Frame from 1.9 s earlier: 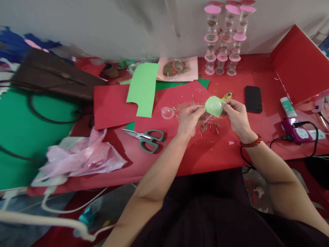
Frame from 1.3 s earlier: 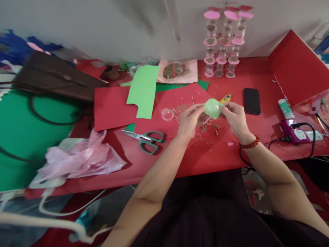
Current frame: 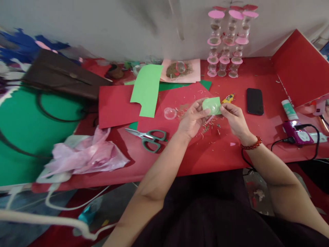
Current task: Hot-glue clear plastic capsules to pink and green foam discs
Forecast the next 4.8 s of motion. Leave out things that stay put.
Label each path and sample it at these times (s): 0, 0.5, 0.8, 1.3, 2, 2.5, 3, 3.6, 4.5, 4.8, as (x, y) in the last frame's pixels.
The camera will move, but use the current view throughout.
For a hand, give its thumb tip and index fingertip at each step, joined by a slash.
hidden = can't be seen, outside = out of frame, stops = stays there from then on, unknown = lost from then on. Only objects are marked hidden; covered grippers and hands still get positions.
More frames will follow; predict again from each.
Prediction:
light green foam piece with clear capsule: (211, 106) (216, 110) (217, 108) (218, 106) (211, 107) (210, 108) (210, 108) (133, 86) (118, 114) (171, 90)
scissors with gray-green handles: (147, 138) (147, 138) (147, 138) (147, 138) (147, 138) (147, 138) (147, 138) (147, 138) (182, 114) (207, 94)
left hand: (212, 109)/(207, 100) (220, 118)/(214, 103) (208, 101)/(213, 105) (212, 106)/(209, 113) (211, 104)/(207, 104) (215, 110)/(209, 104) (214, 110)/(212, 101) (134, 80)/(129, 73) (112, 111)/(111, 103) (169, 85)/(166, 85)
right hand: (219, 105)/(219, 113) (225, 100)/(223, 111) (223, 102)/(223, 107) (222, 103)/(223, 107) (217, 109)/(218, 109) (215, 112)/(217, 113) (216, 111)/(216, 114) (192, 129)/(184, 122) (180, 129)/(182, 111) (202, 105)/(203, 94)

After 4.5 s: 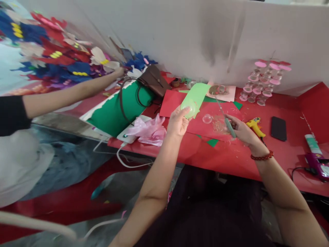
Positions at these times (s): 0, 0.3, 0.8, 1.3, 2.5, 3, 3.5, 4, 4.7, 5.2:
light green foam piece with clear capsule: (190, 109) (219, 103) (227, 107) (228, 107) (229, 109) (227, 109) (225, 109) (225, 109) (229, 111) (228, 111)
scissors with gray-green handles: (226, 120) (248, 111) (247, 119) (243, 122) (241, 124) (241, 123) (241, 124) (240, 123) (244, 122) (243, 122)
left hand: (190, 107)/(187, 102) (219, 100)/(216, 100) (227, 106)/(224, 102) (228, 105)/(225, 105) (230, 105)/(226, 106) (229, 106)/(223, 107) (225, 105)/(221, 106) (227, 107)/(223, 103) (232, 110)/(228, 110) (230, 110)/(229, 107)
right hand: (221, 130)/(222, 119) (242, 117)/(241, 111) (239, 122)/(241, 119) (235, 124)/(236, 125) (234, 123)/(234, 126) (232, 125)/(234, 127) (232, 126)/(234, 127) (232, 127)/(234, 127) (238, 124)/(237, 126) (236, 126)/(237, 126)

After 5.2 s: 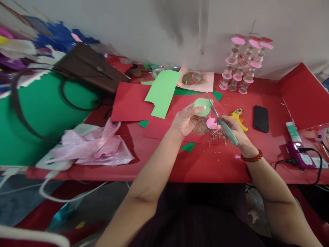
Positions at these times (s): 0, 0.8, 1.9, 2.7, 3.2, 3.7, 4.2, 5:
left hand: (204, 107)/(203, 102) (201, 107)/(201, 102) (205, 106)/(201, 107) (207, 110)/(204, 110) (206, 110)/(203, 109) (204, 111)/(204, 103) (204, 111)/(204, 107) (207, 110)/(203, 110)

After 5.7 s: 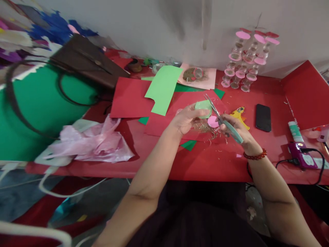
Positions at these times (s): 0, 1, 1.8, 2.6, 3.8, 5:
light green foam piece with clear capsule: (204, 109) (201, 107) (199, 104) (204, 112) (199, 103) (200, 102)
scissors with gray-green handles: (223, 121) (224, 122) (224, 120) (224, 121) (223, 118) (228, 137)
left hand: (210, 112)/(206, 109) (207, 109)/(204, 104) (205, 107)/(200, 103) (211, 118)/(206, 112) (207, 105)/(200, 99) (198, 97)/(195, 96)
right hand: (217, 127)/(216, 123) (217, 129)/(218, 124) (216, 126)/(219, 123) (219, 128)/(217, 124) (217, 120)/(221, 116) (232, 141)/(228, 134)

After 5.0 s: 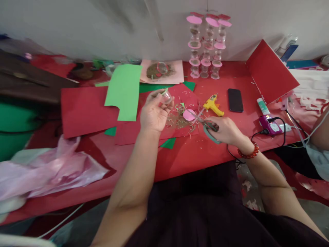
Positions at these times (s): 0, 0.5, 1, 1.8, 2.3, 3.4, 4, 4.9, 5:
light green foam piece with clear capsule: (166, 98) (148, 94) (169, 97) (183, 110) (188, 111) (183, 108) (189, 112) stops
scissors with gray-green handles: (205, 126) (186, 99) (188, 91) stops
left hand: (161, 93)/(160, 93) (155, 97)/(143, 87) (178, 103)/(165, 88) (180, 105)/(186, 103) (180, 101)/(186, 107) (185, 103)/(183, 102) (186, 103)/(189, 103) (189, 105)/(186, 106) (189, 105)/(186, 107)
right hand: (208, 128)/(204, 123) (189, 103)/(186, 98) (186, 83)/(183, 89) (197, 102)/(198, 108) (184, 120)/(186, 105) (195, 107)/(195, 111) (188, 117)/(185, 105) (187, 118)/(188, 101) (186, 118)/(186, 105)

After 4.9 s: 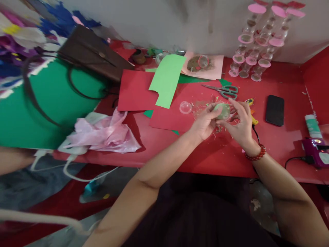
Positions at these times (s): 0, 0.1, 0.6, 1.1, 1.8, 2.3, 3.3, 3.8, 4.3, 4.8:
light green foam piece with clear capsule: (222, 111) (223, 113) (225, 116) (225, 117) (226, 117) (226, 117) (226, 119) (225, 118) (228, 116) (226, 116)
left hand: (225, 105)/(220, 105) (225, 105)/(220, 106) (229, 111)/(221, 109) (225, 115)/(222, 111) (224, 115)/(222, 111) (229, 118)/(222, 111) (228, 113)/(220, 117) (226, 111)/(221, 115) (226, 112)/(224, 115) (211, 102)/(211, 109)
right hand: (218, 118)/(225, 101) (217, 118)/(220, 105) (219, 119)/(216, 107) (220, 120)/(216, 107) (219, 121)/(216, 108) (219, 121)/(215, 109) (220, 124)/(219, 115) (219, 122)/(220, 114) (219, 119)/(223, 112) (218, 119)/(223, 111)

